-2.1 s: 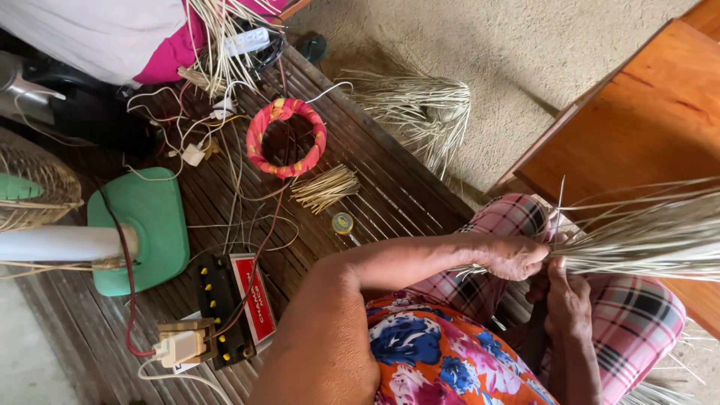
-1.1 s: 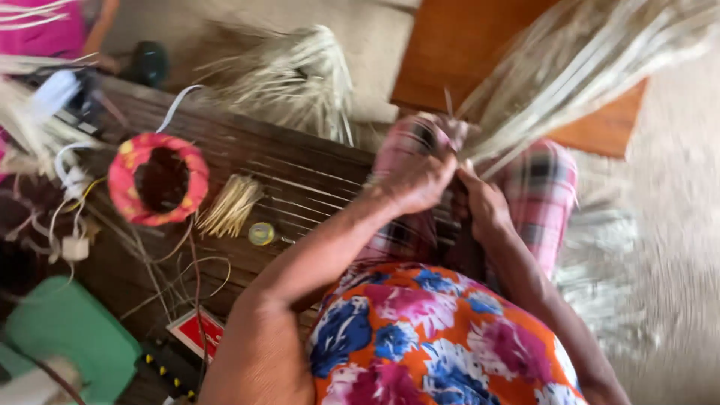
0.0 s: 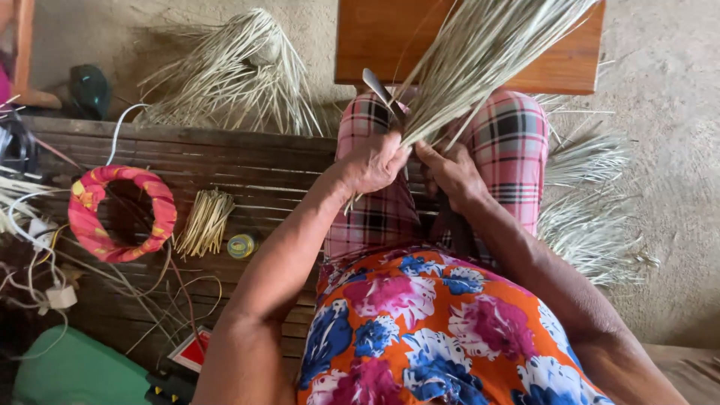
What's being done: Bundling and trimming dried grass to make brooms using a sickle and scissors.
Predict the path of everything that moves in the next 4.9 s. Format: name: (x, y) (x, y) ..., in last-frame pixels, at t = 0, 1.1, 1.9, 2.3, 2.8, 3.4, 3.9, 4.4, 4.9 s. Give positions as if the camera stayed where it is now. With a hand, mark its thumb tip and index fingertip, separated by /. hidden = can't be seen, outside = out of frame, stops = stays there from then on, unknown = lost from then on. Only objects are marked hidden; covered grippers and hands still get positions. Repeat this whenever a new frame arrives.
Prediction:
long dried grass bundle: (478, 56) (484, 64) (473, 71) (478, 66) (488, 72) (471, 69) (487, 74) (468, 65) (482, 70)
curved sickle: (398, 113) (399, 111) (394, 113) (397, 112) (414, 125) (396, 109) (411, 121) (397, 101) (405, 114)
left hand: (407, 152)/(397, 151) (406, 154)/(406, 148) (406, 156)/(401, 142) (400, 156)/(402, 145) (413, 145)/(415, 134) (403, 149)/(402, 141) (410, 145)/(408, 139) (404, 148)/(402, 141) (408, 148)/(403, 142)
right hand: (419, 139)/(426, 162) (415, 125)/(420, 156) (415, 133)/(415, 155) (414, 136)/(417, 160) (426, 136)/(425, 165) (417, 135)/(418, 149) (423, 136)/(424, 161) (417, 133)/(419, 151) (422, 139)/(423, 161)

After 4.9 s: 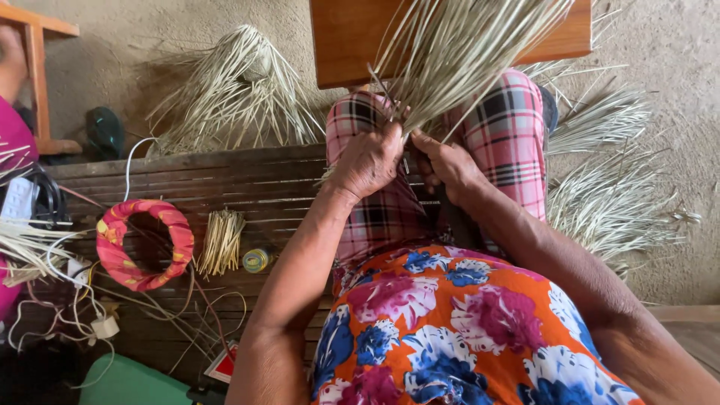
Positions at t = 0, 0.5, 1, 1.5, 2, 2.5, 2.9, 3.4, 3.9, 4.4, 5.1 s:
long dried grass bundle: (464, 54) (446, 51) (460, 55) (445, 46) (431, 14) outside outside (417, 5) (375, 8) outside (425, 30)
curved sickle: (394, 110) (385, 101) (388, 97) (383, 92) (436, 158) (417, 122) (416, 122) (429, 114) (413, 115) (410, 119) (358, 86)
left hand: (400, 144)/(395, 139) (394, 146)/(392, 144) (395, 140)/(394, 129) (395, 135)/(392, 133) (391, 126)/(388, 112) (361, 101)/(357, 101) (372, 104)/(365, 104) (376, 103)/(369, 122) (348, 88)/(341, 105) (422, 37)/(422, 49) (383, 110)/(371, 126)
right hand: (414, 132)/(419, 154) (411, 128)/(413, 145) (409, 124)/(412, 147) (406, 119)/(410, 137) (410, 120)/(418, 137) (407, 139)/(418, 138) (414, 131)/(423, 137) (426, 128)/(436, 140) (413, 129)/(420, 146) (402, 126)/(398, 114) (393, 116)/(401, 138)

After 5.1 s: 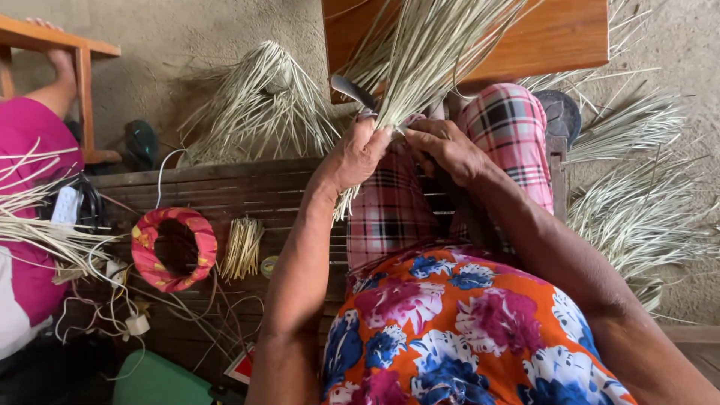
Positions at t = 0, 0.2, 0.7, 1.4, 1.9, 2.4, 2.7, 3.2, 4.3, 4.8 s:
long dried grass bundle: (433, 51) (444, 57) (451, 64) (459, 60) (450, 64) (453, 58) (460, 66) (432, 63) outside outside
curved sickle: (369, 104) (377, 115) (381, 122) (389, 125) (383, 122) (383, 116) (391, 117) (376, 113) (435, 159) (418, 133)
left hand: (392, 128)/(381, 143) (393, 141)/(382, 152) (396, 147)/(391, 151) (395, 154)/(389, 158) (395, 155)/(394, 151) (398, 148)/(400, 139) (396, 144)/(394, 137) (396, 141)/(397, 128) (360, 132)/(362, 146) (375, 134)/(369, 146)
right hand: (403, 132)/(412, 152) (395, 133)/(412, 156) (394, 140)/(408, 163) (402, 140)/(416, 165) (401, 140)/(411, 160) (403, 138)/(409, 157) (408, 140)/(412, 162) (394, 131)/(403, 152) (415, 132)/(421, 149) (417, 132)/(422, 142)

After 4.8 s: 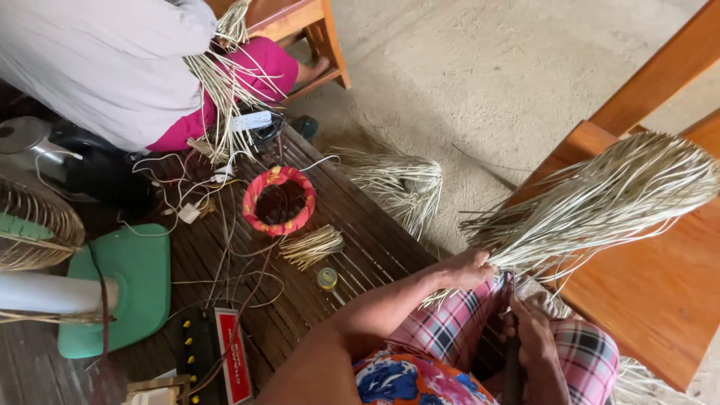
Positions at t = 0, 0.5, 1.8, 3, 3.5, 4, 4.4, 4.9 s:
long dried grass bundle: (602, 202) (572, 194) (374, 193) (385, 192) (388, 190) (391, 192) (389, 189) (394, 195)
curved sickle: (511, 298) (520, 307) (547, 318) (544, 322) (549, 319) (564, 284) (621, 241) (603, 229)
left hand: (494, 269)/(483, 271) (492, 261)/(487, 265) (378, 222)/(373, 228) (370, 259)/(371, 261) (369, 257)/(372, 260) (374, 260)/(376, 262) (379, 263)/(380, 267) (386, 257)/(382, 267)
right hand: (511, 297)/(508, 307) (518, 300)/(523, 313) (537, 322)/(535, 309) (550, 317)/(534, 308) (553, 315)/(537, 305) (559, 278)/(553, 274) (601, 237)/(606, 242) (578, 207)/(591, 195)

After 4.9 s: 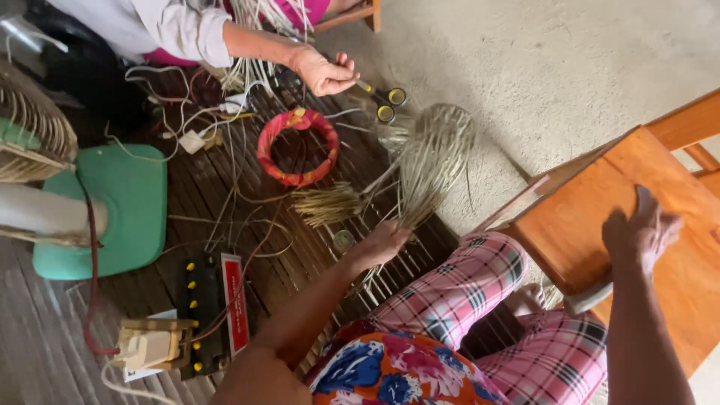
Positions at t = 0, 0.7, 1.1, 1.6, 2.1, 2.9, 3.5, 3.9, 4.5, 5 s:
long dried grass bundle: (431, 169) (435, 168) (414, 179) (494, 137) (592, 181) outside (706, 234) (712, 238) (709, 241) (689, 236)
curved sickle: (636, 242) (627, 262) (627, 262) (627, 262) (627, 262) (605, 286) outside outside hidden hidden
black and yellow scissors: (377, 96) (374, 136) (437, 141) (507, 227) (527, 266) (584, 321) stops
left hand: (409, 233)/(404, 242) (404, 252)/(399, 252) (398, 236)/(392, 241) (486, 175)/(473, 199) (543, 235)/(545, 248) (718, 330)/(689, 333) (610, 292)/(584, 289) (604, 294)/(579, 290) (615, 293)/(599, 301) (616, 288)/(593, 290)
right hand: (622, 217)/(636, 207) (384, 161)/(381, 149) (453, 167)/(452, 155) (505, 260)/(526, 257) (519, 305)/(537, 291) (591, 284)/(620, 283) outside outside unknown

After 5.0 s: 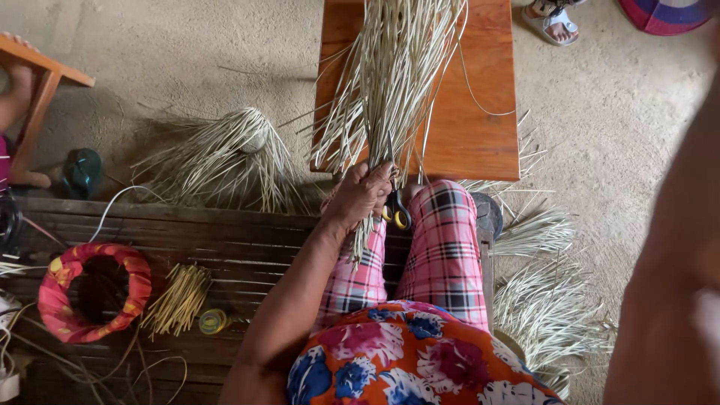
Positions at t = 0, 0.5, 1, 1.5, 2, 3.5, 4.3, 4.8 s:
long dried grass bundle: (394, 73) (378, 109) (378, 144) (372, 150) (375, 158) (381, 160) stops
black and yellow scissors: (395, 208) (395, 207) (396, 237) (393, 241) (381, 229) (377, 229) (374, 225) (372, 223)
left hand: (393, 161)/(384, 178) (387, 162)/(380, 179) (361, 197)/(346, 208) (354, 208)/(343, 217) (351, 215)/(342, 218) (360, 217)/(347, 228) (366, 210)/(351, 221) (365, 212)/(352, 221)
right hand: (608, 50)/(588, 63) (407, 215)/(403, 206) (408, 263)/(397, 246) (410, 268)/(398, 249) (400, 255)/(385, 231) (391, 256)/(383, 234) (387, 251)/(380, 232) (383, 254)/(378, 232)

